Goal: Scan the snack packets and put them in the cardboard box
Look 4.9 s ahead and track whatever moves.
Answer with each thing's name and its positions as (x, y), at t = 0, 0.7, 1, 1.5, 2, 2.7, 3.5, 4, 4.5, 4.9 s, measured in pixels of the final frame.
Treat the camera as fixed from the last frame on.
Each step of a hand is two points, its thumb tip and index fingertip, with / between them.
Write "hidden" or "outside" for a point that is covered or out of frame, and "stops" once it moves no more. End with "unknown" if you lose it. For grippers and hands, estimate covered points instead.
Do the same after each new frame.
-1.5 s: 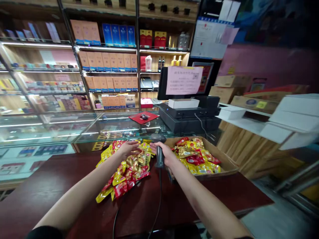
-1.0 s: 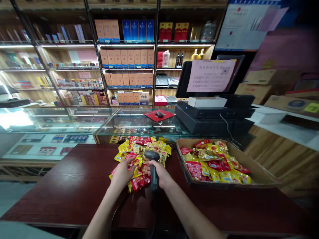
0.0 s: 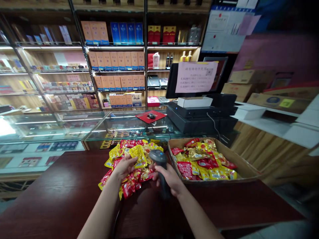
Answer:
black handheld barcode scanner: (161, 169) (159, 184) (159, 184) (159, 185) (160, 185) (175, 161) (228, 158) (235, 155) (205, 152) (169, 158)
yellow snack packet: (139, 156) (146, 152) (146, 152) (146, 153) (147, 152) (158, 155) (207, 151) (212, 150) hidden hidden
left hand: (139, 158)/(133, 158) (145, 153)/(139, 152) (145, 153)/(141, 152) (147, 154)/(143, 151) (148, 153)/(146, 150) (159, 157)/(156, 155) (210, 151)/(204, 150) (209, 146)/(204, 145) (185, 144)/(181, 144) (149, 153)/(147, 151)
right hand: (154, 166)/(154, 165) (149, 182)/(152, 186) (149, 182)/(152, 187) (149, 184)/(152, 188) (150, 183)/(152, 188) (171, 157)/(170, 154) (221, 151)/(219, 151) (229, 149)/(226, 148) (199, 146)/(198, 144) (164, 155)/(162, 152)

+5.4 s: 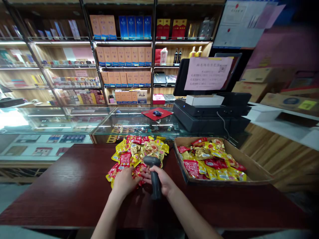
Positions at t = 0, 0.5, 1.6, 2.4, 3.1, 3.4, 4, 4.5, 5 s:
black handheld barcode scanner: (155, 175) (158, 172) (174, 171) (170, 176) (174, 160) (179, 158) (219, 155) (255, 157) (228, 149)
red snack packet: (138, 174) (140, 173) (156, 151) (156, 154) (157, 157) (161, 155) (197, 148) (222, 151) hidden
left hand: (141, 177)/(136, 171) (144, 177)/(145, 172) (157, 150)/(153, 152) unknown
right hand: (150, 169)/(149, 168) (154, 167)/(152, 165) (166, 169)/(166, 167) (161, 171)/(160, 174) (172, 154)/(169, 153) (176, 150)/(173, 152) (214, 147)/(213, 148) (249, 148)/(250, 149) (224, 141)/(224, 140)

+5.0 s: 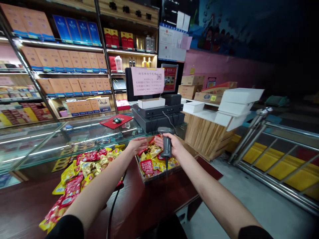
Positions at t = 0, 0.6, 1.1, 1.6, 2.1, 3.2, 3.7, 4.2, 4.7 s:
black handheld barcode scanner: (166, 141) (129, 156) (105, 185) (99, 203) (106, 202) (123, 181) (127, 177) (125, 183) (116, 193)
yellow snack packet: hidden (83, 210) (83, 210) (84, 208) (90, 208) (107, 182) (108, 173) (100, 163) (102, 155)
left hand: (148, 140)/(145, 139) (108, 155)/(107, 153) (83, 189)/(83, 184) (79, 213)/(75, 213) (85, 213)/(78, 207) (103, 180)/(107, 177) (97, 176)/(105, 184) (100, 168)/(95, 163) (103, 160)/(93, 159)
right hand: (163, 135)/(163, 135) (124, 150)/(124, 149) (99, 179)/(98, 180) (88, 200)/(91, 199) (96, 199)/(99, 198) (116, 179)/(117, 174) (122, 172)/(121, 171) (113, 182)/(116, 189) (104, 193)/(108, 200)

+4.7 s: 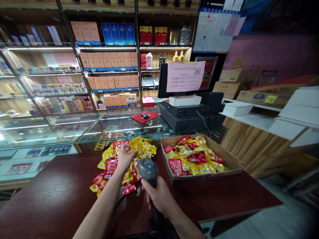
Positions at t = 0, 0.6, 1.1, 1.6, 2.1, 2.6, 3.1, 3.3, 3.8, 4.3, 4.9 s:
black handheld barcode scanner: (152, 182) (155, 177) (160, 160) (180, 158) (224, 154) (216, 145) (163, 156) (149, 166) (140, 176) (142, 174) (159, 167)
yellow snack packet: (137, 145) (137, 146) (144, 154) (165, 151) (204, 147) (205, 152) stops
yellow snack packet: hidden hidden hidden hidden hidden hidden (124, 177) (124, 177) (124, 175) (121, 168) (141, 155)
left hand: (138, 150)/(129, 147) (139, 151)/(130, 147) (145, 158)/(139, 153) (166, 152)/(160, 149) (205, 147)/(196, 144) (192, 143)/(185, 139) (142, 153)/(140, 149) (130, 165)/(128, 160) (128, 182)/(125, 172) (122, 169)/(117, 167) (143, 157)/(141, 158)
right hand: (142, 179)/(144, 186) (146, 171)/(145, 174) (155, 153)/(152, 154) (175, 149)/(174, 151) (217, 146)/(216, 147) (210, 137)/(208, 137) (158, 149)/(155, 148) (144, 160)/(141, 158) (135, 170)/(134, 171) (138, 167)/(136, 166) (151, 164)/(153, 162)

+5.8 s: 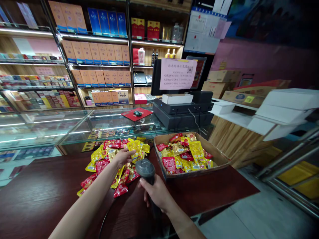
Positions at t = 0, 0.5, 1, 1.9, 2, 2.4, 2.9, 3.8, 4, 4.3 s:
black handheld barcode scanner: (149, 181) (149, 161) (158, 157) (219, 138) (220, 139) (199, 139) (151, 159) (130, 174) (133, 173) (145, 167)
yellow snack packet: (135, 150) (132, 157) (142, 157) (201, 158) stops
yellow snack packet: hidden hidden hidden hidden hidden hidden hidden (115, 170) (115, 172) (126, 174)
left hand: (138, 151)/(129, 152) (135, 160)/(131, 160) (143, 158)/(139, 157) (193, 133)/(189, 131) (193, 133)/(188, 131) (174, 135)/(172, 133) (133, 159)/(133, 154) (122, 174)/(120, 171) (120, 172)/(121, 171) (127, 176)/(127, 168)
right hand: (139, 179)/(140, 184) (144, 155)/(141, 155) (153, 152)/(150, 151) (214, 132)/(211, 131) (215, 133)/(211, 131) (194, 133)/(189, 132) (146, 154)/(142, 152) (126, 169)/(125, 168) (129, 168)/(127, 167) (140, 164)/(139, 161)

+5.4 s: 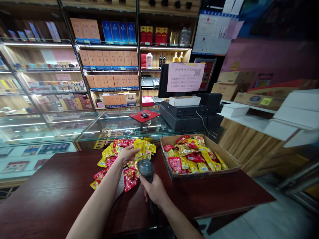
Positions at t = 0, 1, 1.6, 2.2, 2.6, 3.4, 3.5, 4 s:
black handheld barcode scanner: (148, 179) (157, 160) (166, 160) (214, 147) (217, 143) (151, 163) (146, 169) (141, 178)
yellow snack packet: (141, 149) (139, 153) (149, 158) (197, 142) (201, 157) stops
left hand: (141, 149)/(139, 148) (141, 152)/(138, 151) (151, 162)/(148, 159) (200, 145)/(193, 144) (196, 140)/(190, 138) (138, 164)/(136, 159) (130, 171)/(129, 166) (132, 179)/(130, 173)
right hand: (139, 176)/(142, 181) (155, 155)/(150, 152) (164, 154)/(159, 152) (210, 140)/(205, 139) (214, 137)/(208, 135) (145, 161)/(145, 160) (139, 168)/(139, 166) (134, 176)/(134, 174)

